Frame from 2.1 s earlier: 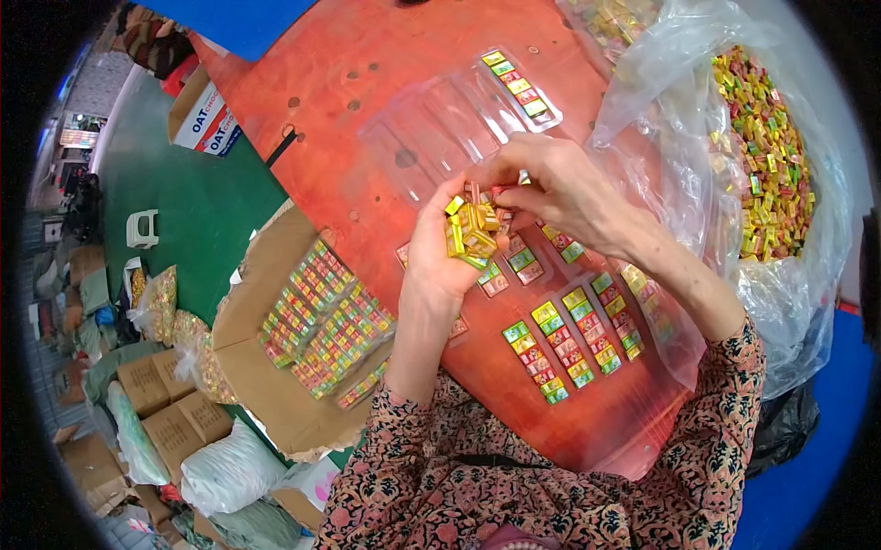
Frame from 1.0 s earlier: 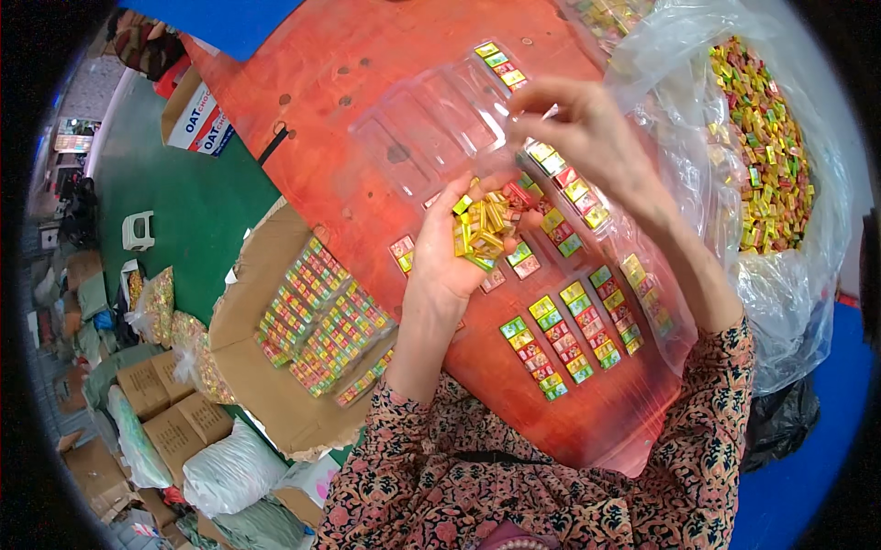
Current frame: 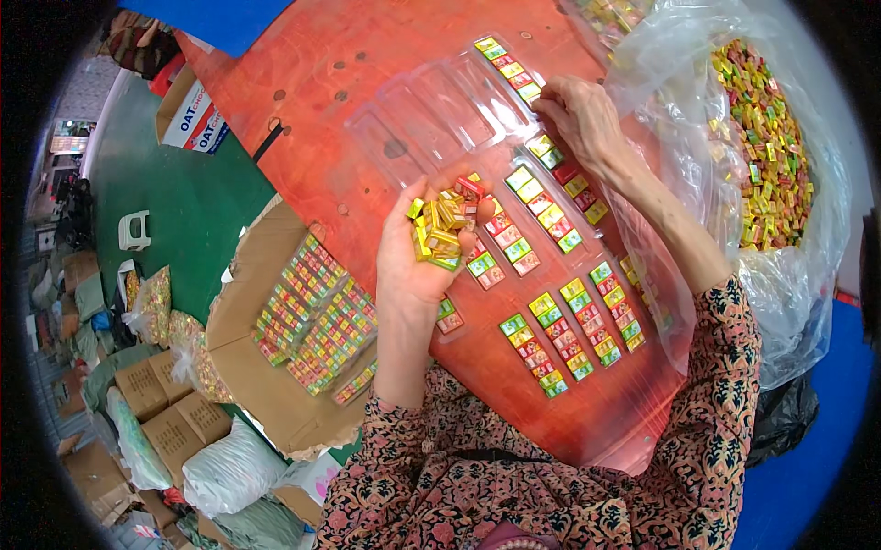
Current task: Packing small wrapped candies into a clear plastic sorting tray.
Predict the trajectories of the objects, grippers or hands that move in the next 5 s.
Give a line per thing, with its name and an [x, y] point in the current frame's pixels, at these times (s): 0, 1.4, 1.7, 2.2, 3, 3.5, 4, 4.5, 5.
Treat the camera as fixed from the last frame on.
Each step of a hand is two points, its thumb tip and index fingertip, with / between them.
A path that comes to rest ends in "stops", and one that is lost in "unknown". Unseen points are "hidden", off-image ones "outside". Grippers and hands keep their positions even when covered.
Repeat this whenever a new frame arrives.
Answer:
handful of wrapped candies: [442, 225] [419, 232] [422, 228] [427, 225] [431, 221] [447, 228] [435, 228] [442, 235] [445, 229]
yellow wrapped candy: hidden hidden hidden hidden hidden [461, 191] [490, 97] [482, 100] [482, 100]
left hand: [419, 180]/[461, 166] [396, 192]/[437, 173] [395, 188]/[442, 165] [400, 185]/[450, 163] [401, 175]/[456, 159] [418, 176]/[469, 167] [411, 180]/[465, 162] [409, 179]/[455, 165] [413, 179]/[469, 164]
right hand: [542, 102]/[550, 97] [488, 80]/[495, 75] [487, 88]/[488, 79] [513, 48]/[507, 62] [468, 143]/[455, 133] [478, 180]/[469, 165] [500, 95]/[493, 80] [443, 189]/[445, 172] [490, 65]/[491, 70]

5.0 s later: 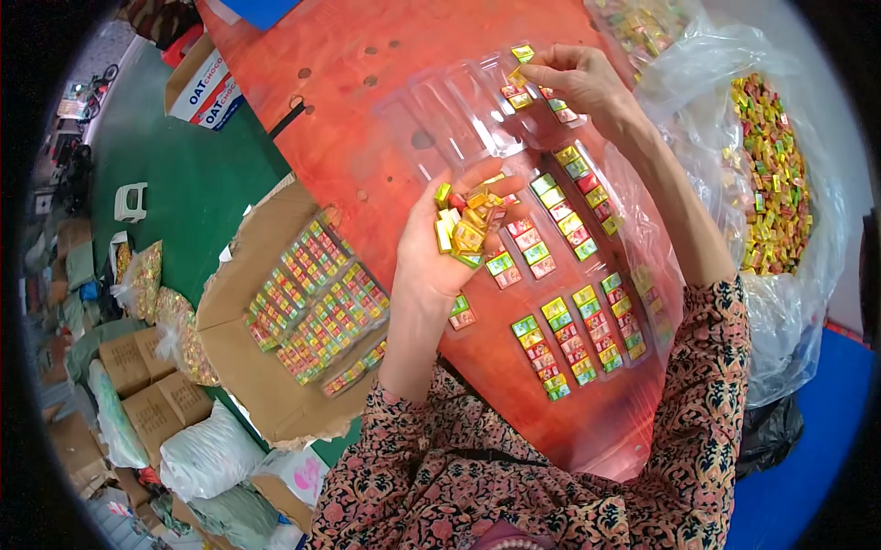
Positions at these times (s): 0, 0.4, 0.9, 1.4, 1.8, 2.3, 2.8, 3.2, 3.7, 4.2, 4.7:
handful of wrapped candies: [468, 224] [474, 220] [473, 228] [461, 230] [448, 220] [458, 220] [476, 233] [474, 243] [470, 229] [462, 227] [459, 223]
yellow wrapped candy: hidden [451, 182] [511, 72] [496, 81] stops
left hand: [442, 171]/[499, 163] [443, 158]/[513, 163] [446, 168]/[510, 173] [435, 173]/[492, 175] [422, 174]/[476, 160] [423, 169]/[472, 154] [435, 177]/[482, 170] [452, 181]/[487, 181] [458, 184]/[495, 180] [449, 183]/[481, 180] [448, 180]/[479, 175]
right hand: [528, 70]/[528, 75] [492, 129]/[490, 132] [521, 60]/[521, 55] [512, 72]/[519, 70] [535, 40]/[529, 64] [471, 172]/[468, 161] [475, 193]/[474, 182] [487, 213]/[486, 210] [546, 102]/[549, 98] [539, 104]/[546, 102] [556, 114]/[559, 112]

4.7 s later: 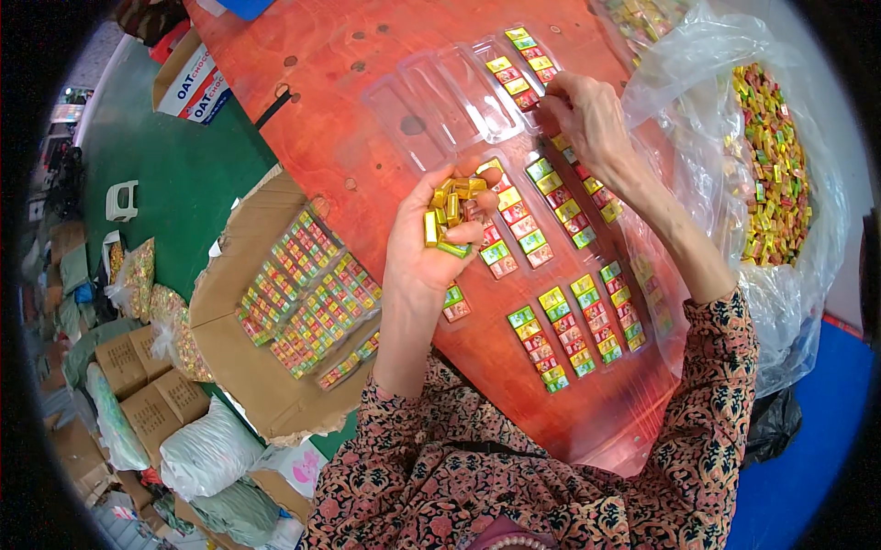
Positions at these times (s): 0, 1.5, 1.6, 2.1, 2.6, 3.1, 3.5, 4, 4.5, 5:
handful of wrapped candies: [453, 212] [445, 197] [443, 192] [439, 183] [442, 181] [443, 182] [442, 185] [441, 187] [444, 184] [437, 176]
red wrapped candy: [527, 99] [515, 95] [516, 96] [520, 85] [525, 74] [519, 91] stops
green wrapped candy: [453, 249] [448, 235] [446, 228] [439, 220] [441, 215] [444, 216] [442, 219] [441, 221] [447, 218] [444, 211]
left hand: [440, 167]/[474, 161] [432, 152]/[470, 143] [431, 146]/[469, 136] [426, 139]/[464, 130] [430, 137]/[466, 130] [431, 138]/[463, 130] [428, 143]/[464, 132] [428, 144]/[462, 133] [427, 142]/[473, 130] [418, 142]/[461, 120]
right hand: [553, 98]/[557, 96] [536, 97]/[536, 89] [536, 97]/[535, 87] [535, 96]/[520, 82] [526, 70]/[527, 75] [519, 90]/[528, 80] [522, 95]/[526, 90] [528, 99]/[527, 90] [535, 79]/[516, 78] [465, 207]/[462, 193]

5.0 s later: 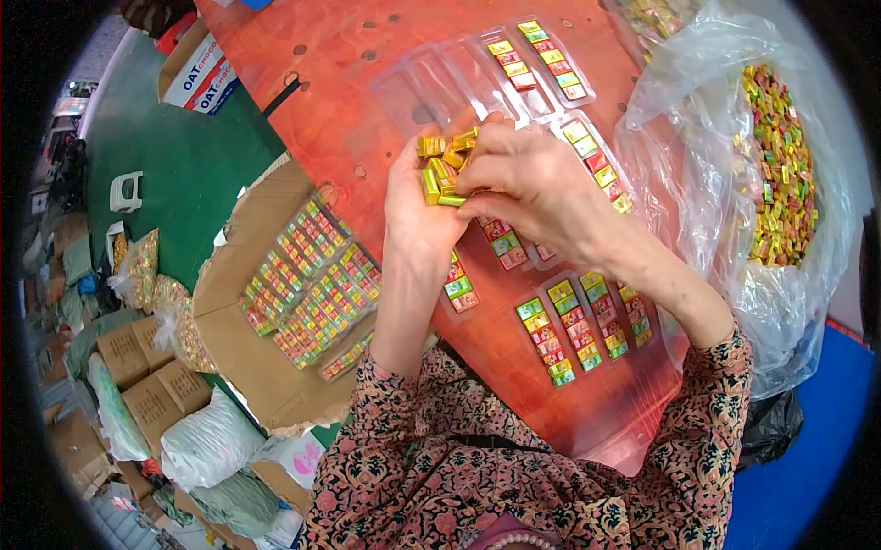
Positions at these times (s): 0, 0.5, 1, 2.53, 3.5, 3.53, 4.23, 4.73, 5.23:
handful of wrapped candies: [445, 166] [433, 173] [436, 175] [442, 176] [421, 199] [425, 200] [446, 215] [417, 167] [415, 144]
green wrapped candy: [453, 201] [532, 96] stops
few gold wrapped candies: hidden hidden hidden [506, 25] [744, 138] [747, 141] hidden hidden hidden
green wrapped candy: hidden hidden hidden hidden hidden hidden hidden [768, 102] [490, 35]
left hand: [426, 133]/[470, 110] [411, 141]/[439, 122] [419, 144]/[444, 126] [411, 153]/[449, 128] [414, 163]/[440, 149] [417, 164]/[443, 149] [441, 175]/[467, 168] [417, 121]/[430, 127] [438, 98]/[442, 101]
right hand: [474, 197]/[471, 184] [550, 98]/[551, 92] [544, 90]/[541, 80] [509, 21]/[508, 12] [765, 113]/[709, 88] [782, 122]/[724, 94] [762, 123]/[759, 122] [765, 95]/[766, 94] [498, 30]/[495, 26]

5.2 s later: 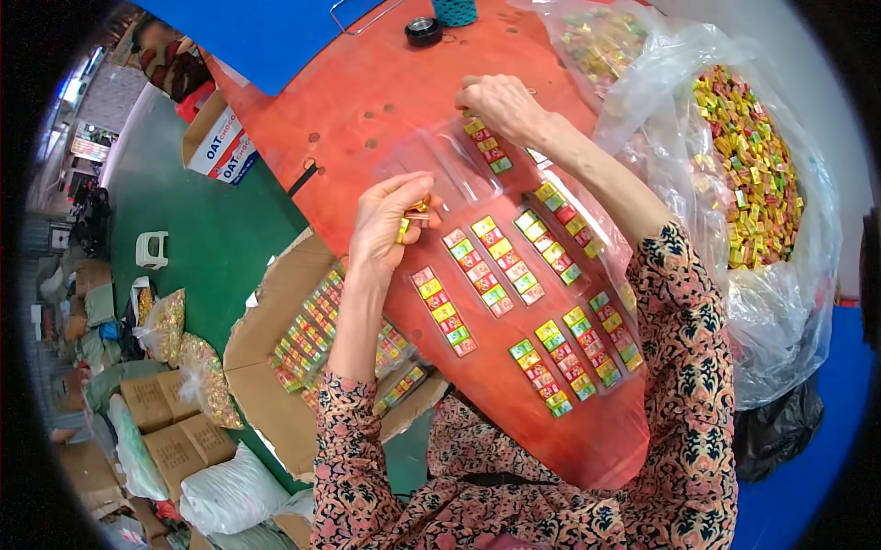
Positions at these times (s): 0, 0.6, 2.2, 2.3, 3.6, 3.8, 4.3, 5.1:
handful of wrapped candies: [413, 219] [424, 231] [436, 212] [438, 212] [410, 233] [374, 245] [378, 244] [387, 241]
red wrapped candy: hidden hidden [449, 216] [451, 216] [501, 157] [481, 147] [453, 160] [458, 160]
left hand: [427, 179]/[431, 180] [434, 192]/[441, 194] [426, 176]/[462, 180] [426, 177]/[462, 181] [392, 206]/[432, 195] [357, 222]/[389, 208] unknown
right hand: [473, 109]/[471, 105] [469, 112]/[468, 106] [524, 161]/[532, 169] [520, 161]/[526, 168] [500, 158]/[492, 157] [478, 149]/[484, 154] [459, 149]/[464, 139] [409, 232]/[406, 219]

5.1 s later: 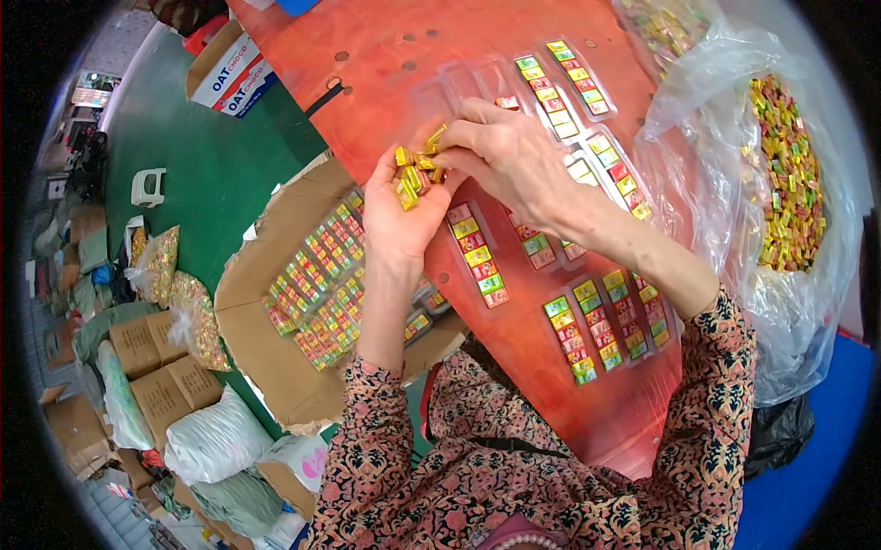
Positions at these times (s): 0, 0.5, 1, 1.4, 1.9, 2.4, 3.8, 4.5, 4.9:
handful of wrapped candies: [417, 173] [412, 186] [408, 183] [419, 182] [378, 199] [383, 192] [418, 191] [424, 186] [410, 193]
red wrapped candy: hidden hidden hidden hidden hidden hidden [511, 68] [441, 139] [425, 149]
left hand: [392, 151]/[426, 128] [392, 166]/[432, 143] [393, 167]/[426, 143] [394, 159]/[437, 134] [366, 165]/[384, 151] [372, 163]/[393, 153] [398, 163]/[427, 157] [425, 141]/[433, 142] [408, 149]/[420, 151]
right hand: [454, 162]/[451, 148] [525, 100]/[519, 93] [531, 120]/[526, 113] [518, 91]/[523, 104] [683, 144]/[673, 141] [756, 127]/[763, 118] [518, 71]/[507, 66] [493, 81]/[480, 80] [507, 72]/[506, 63]

